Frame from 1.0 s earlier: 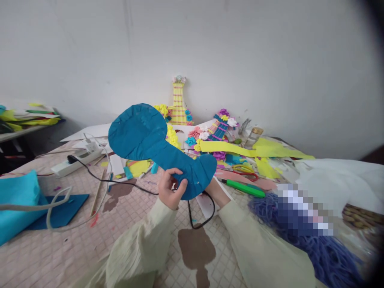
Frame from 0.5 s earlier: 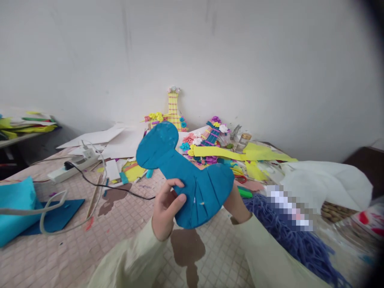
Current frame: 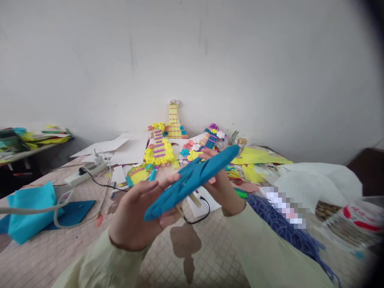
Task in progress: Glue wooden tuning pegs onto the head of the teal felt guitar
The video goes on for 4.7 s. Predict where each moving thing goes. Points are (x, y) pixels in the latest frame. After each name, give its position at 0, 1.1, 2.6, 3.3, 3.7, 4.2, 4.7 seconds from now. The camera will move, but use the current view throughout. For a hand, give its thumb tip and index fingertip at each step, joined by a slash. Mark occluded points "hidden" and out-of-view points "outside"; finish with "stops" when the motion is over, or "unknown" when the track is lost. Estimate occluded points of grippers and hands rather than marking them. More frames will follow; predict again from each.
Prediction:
teal felt guitar: (191, 181) (194, 230) (200, 236) (202, 240) stops
left hand: (160, 185)/(174, 184) (187, 205)/(185, 209) unknown

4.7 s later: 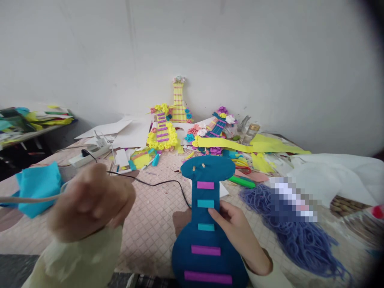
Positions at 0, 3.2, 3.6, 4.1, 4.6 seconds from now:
teal felt guitar: (206, 230) (148, 224) (154, 232) (161, 237) (193, 252)
left hand: (97, 182)/(105, 202) (128, 198)/(127, 192) (143, 193)/(143, 191) (153, 200)/(157, 193) (182, 247)/(188, 242)

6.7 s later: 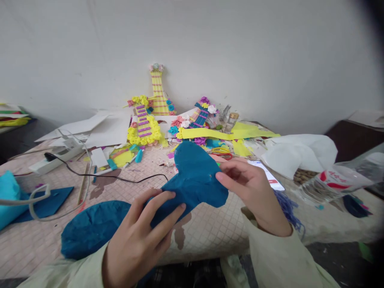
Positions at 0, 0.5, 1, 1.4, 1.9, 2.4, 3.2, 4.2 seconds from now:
teal felt guitar: (150, 210) (146, 211) (140, 212) (139, 213) (135, 215) (134, 215) (129, 216) (96, 202)
left hand: (169, 220)/(184, 208) (168, 221)/(186, 209) (163, 220)/(179, 208) (163, 220)/(178, 207) (162, 219)/(179, 208) (160, 220)/(177, 209) (152, 222)/(174, 211) (69, 177)/(103, 164)
right hand: (218, 175)/(217, 173) (215, 177)/(218, 182) (212, 181)/(217, 184) (210, 183)/(212, 181) (208, 184)/(212, 183) (207, 186)/(210, 181) (198, 199)/(201, 191) (207, 187)/(208, 195)

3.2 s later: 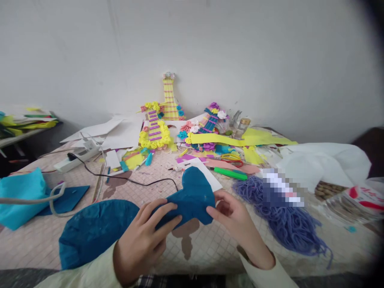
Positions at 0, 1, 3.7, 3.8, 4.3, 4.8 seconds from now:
teal felt guitar: (139, 218) (109, 205) (180, 194) (180, 195) (189, 198) (167, 178)
left hand: (161, 227)/(183, 218) (89, 177)/(119, 166) (173, 173)/(183, 173) (174, 173)/(185, 169) (183, 173)/(188, 165) (172, 159)/(179, 153)
right hand: (207, 208)/(210, 199) (217, 194)/(218, 204) (190, 162)/(191, 163) (202, 160)/(203, 165) (224, 185)/(220, 182) (226, 188)/(225, 190)

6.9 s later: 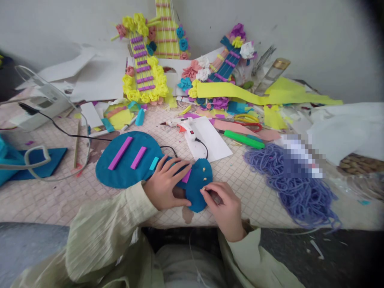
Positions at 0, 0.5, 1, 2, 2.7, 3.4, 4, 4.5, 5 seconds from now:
teal felt guitar: (152, 164) (152, 164) (152, 164) (152, 164) (152, 164) (152, 164) (155, 155) (154, 155) (164, 134)
left hand: (191, 207)/(194, 167) (205, 196)/(204, 189) (202, 190)/(205, 189) (201, 192)/(205, 188) (199, 212)/(198, 203) (196, 213)/(196, 204) (176, 190)/(173, 181) (176, 191)/(177, 184) (191, 209)/(182, 177)
right hand: (205, 191)/(204, 191) (206, 192)/(205, 192) (215, 192)/(213, 189) (210, 192)/(205, 187) (210, 194)/(206, 189) (209, 194)/(205, 190) (208, 195)/(203, 192) (214, 192)/(209, 187) (237, 175)/(233, 172)

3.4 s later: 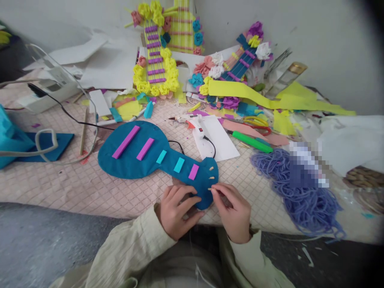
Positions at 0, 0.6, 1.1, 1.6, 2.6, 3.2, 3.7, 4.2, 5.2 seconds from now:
teal felt guitar: (159, 157) (164, 149) (163, 149) (179, 127) (164, 43) (175, 41) (127, 32) (137, 114) (110, 146)
red and yellow scissors: (255, 126) (255, 126) (255, 126) (255, 126) (251, 121) (323, 86) outside (356, 169) (173, 157)
left hand: (201, 211)/(202, 201) (184, 186)/(180, 177) (184, 187)/(183, 180) (199, 206)/(191, 173) (183, 115)/(176, 96) (188, 123)/(181, 102) (158, 145)/(148, 122) (148, 180)/(144, 162) (161, 193)/(157, 171)
right hand: (215, 193)/(212, 189) (215, 194)/(210, 191) (222, 191)/(216, 186) (246, 176)/(240, 174) (251, 122)/(252, 119) (310, 95)/(317, 83) outside outside/(382, 158) unknown

